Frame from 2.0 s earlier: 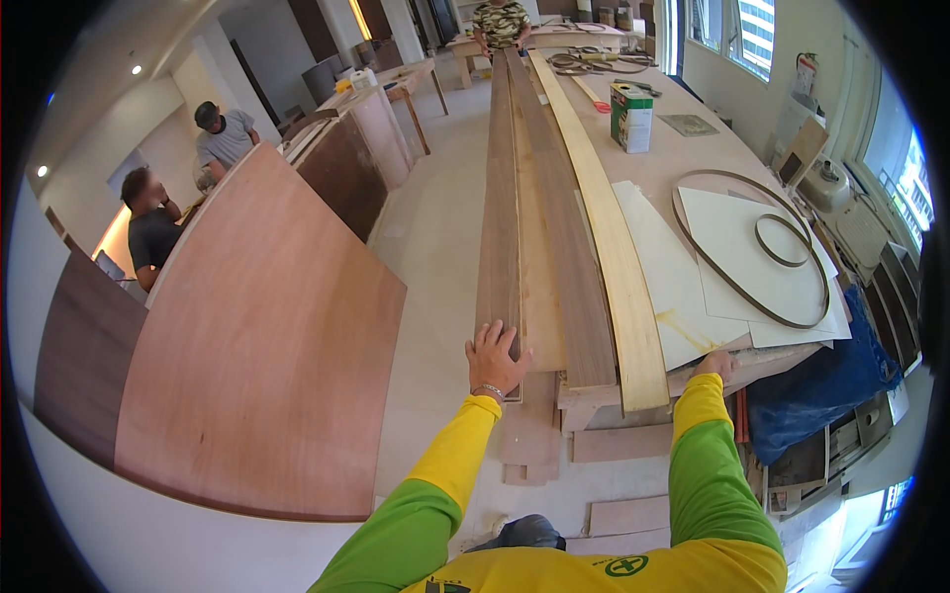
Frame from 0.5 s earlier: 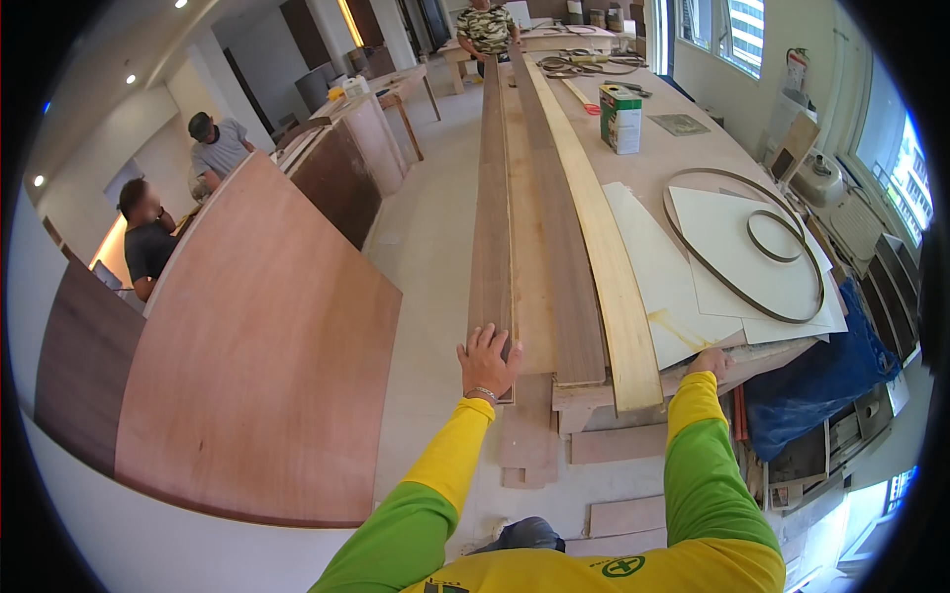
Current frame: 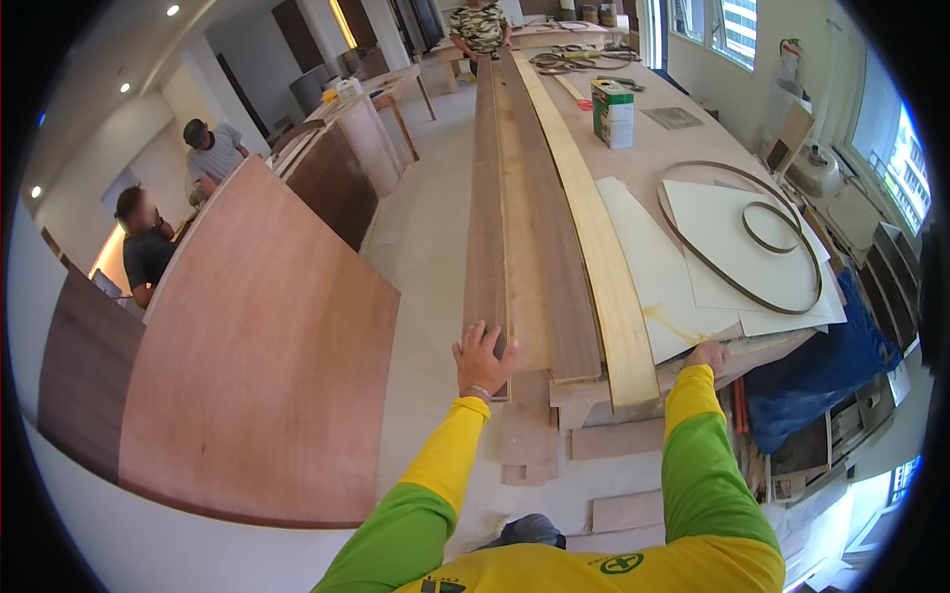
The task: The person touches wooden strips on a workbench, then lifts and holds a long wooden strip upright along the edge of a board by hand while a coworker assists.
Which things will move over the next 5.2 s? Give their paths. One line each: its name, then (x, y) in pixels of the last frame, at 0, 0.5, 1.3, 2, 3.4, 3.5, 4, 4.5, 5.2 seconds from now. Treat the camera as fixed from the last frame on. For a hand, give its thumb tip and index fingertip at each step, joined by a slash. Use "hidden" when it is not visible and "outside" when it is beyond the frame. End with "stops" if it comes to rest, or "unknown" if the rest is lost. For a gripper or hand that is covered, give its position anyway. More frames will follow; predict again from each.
long dark brown veneered plank: (485, 208) (498, 249) (497, 249) (495, 240) (489, 249) (492, 204) stops
left hand: (511, 344)/(495, 329) (481, 404)/(449, 388) (511, 391)/(468, 369) (512, 391)/(465, 369) (521, 366)/(491, 339) (516, 356)/(490, 335) (515, 338)/(490, 318) (498, 327)/(473, 311) (501, 327)/(475, 312)
right hand: (701, 362)/(708, 366) (699, 356)/(709, 361) (726, 351)/(709, 360) (709, 351)/(707, 365) (700, 362)/(710, 364) (699, 365)/(708, 365) (696, 365)/(707, 362) (730, 352)/(710, 362) (731, 350)/(711, 362)

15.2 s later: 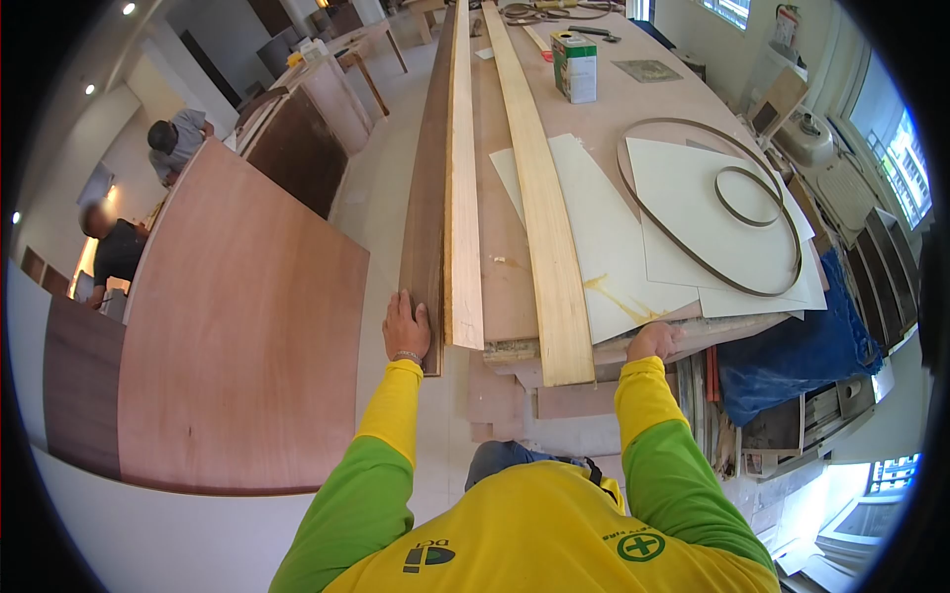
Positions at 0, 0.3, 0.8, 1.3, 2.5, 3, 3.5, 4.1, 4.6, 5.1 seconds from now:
long wooden strip with dark veneer and pale back: (462, 181) (462, 181) (462, 181) (462, 181) (462, 181) (462, 181) (462, 181) (462, 181) (429, 179) (431, 177)

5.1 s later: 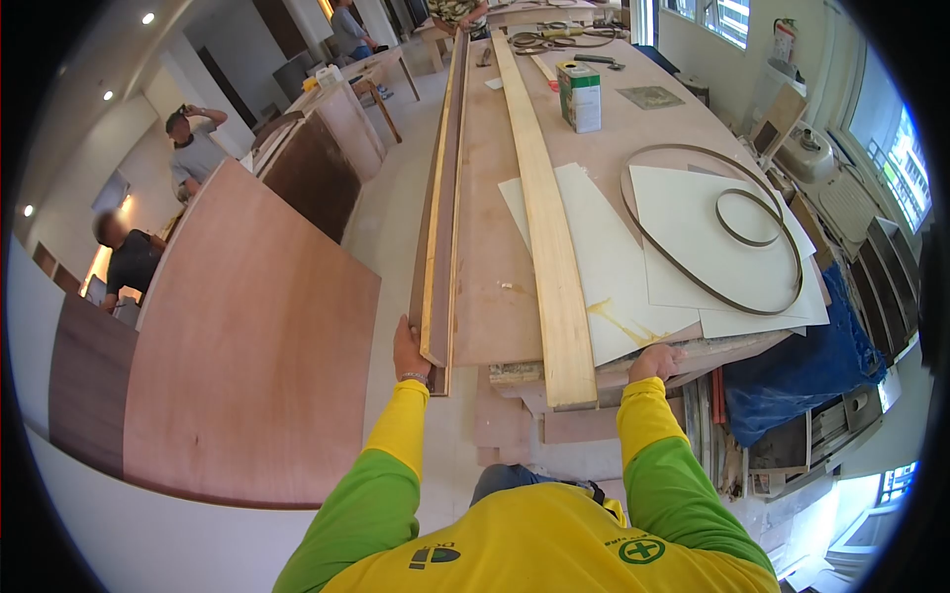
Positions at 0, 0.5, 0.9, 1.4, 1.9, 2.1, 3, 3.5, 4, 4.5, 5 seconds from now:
left hand: (415, 330)/(404, 317) (399, 334)/(383, 324) stops

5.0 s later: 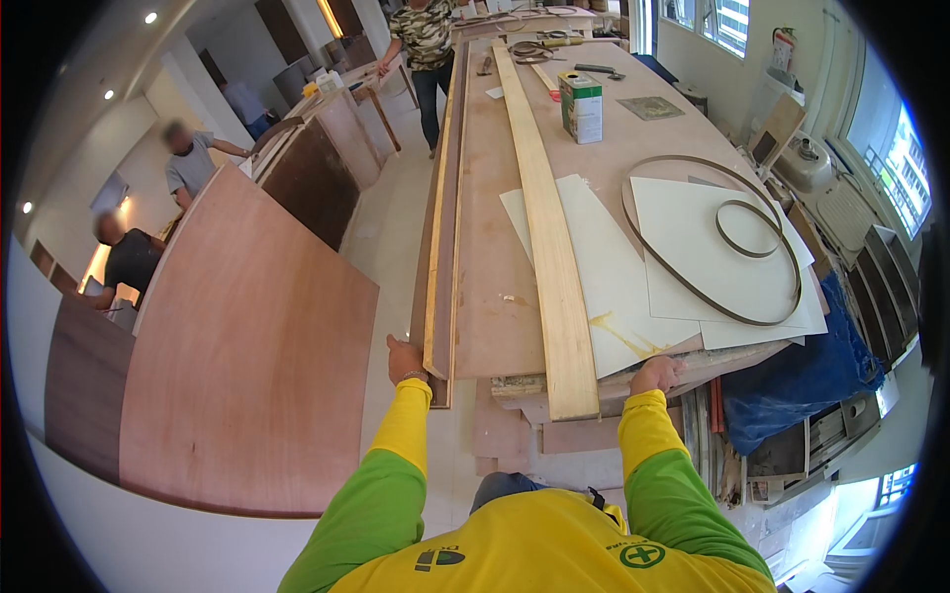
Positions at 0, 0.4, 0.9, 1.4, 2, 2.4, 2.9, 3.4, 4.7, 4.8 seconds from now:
long wooden strip with dark veneer and pale back: (444, 215) (443, 214) (442, 215) (443, 218) (443, 215) (446, 213) (442, 237) stops
left hand: (400, 341)/(390, 338) (400, 341)/(390, 338) (401, 341)/(390, 338) (401, 341)/(390, 337) (400, 341)/(389, 337) (400, 341)/(385, 337) (390, 435)/(393, 435) (455, 490)/(444, 477) (429, 530)/(423, 526) (429, 530)/(423, 526)

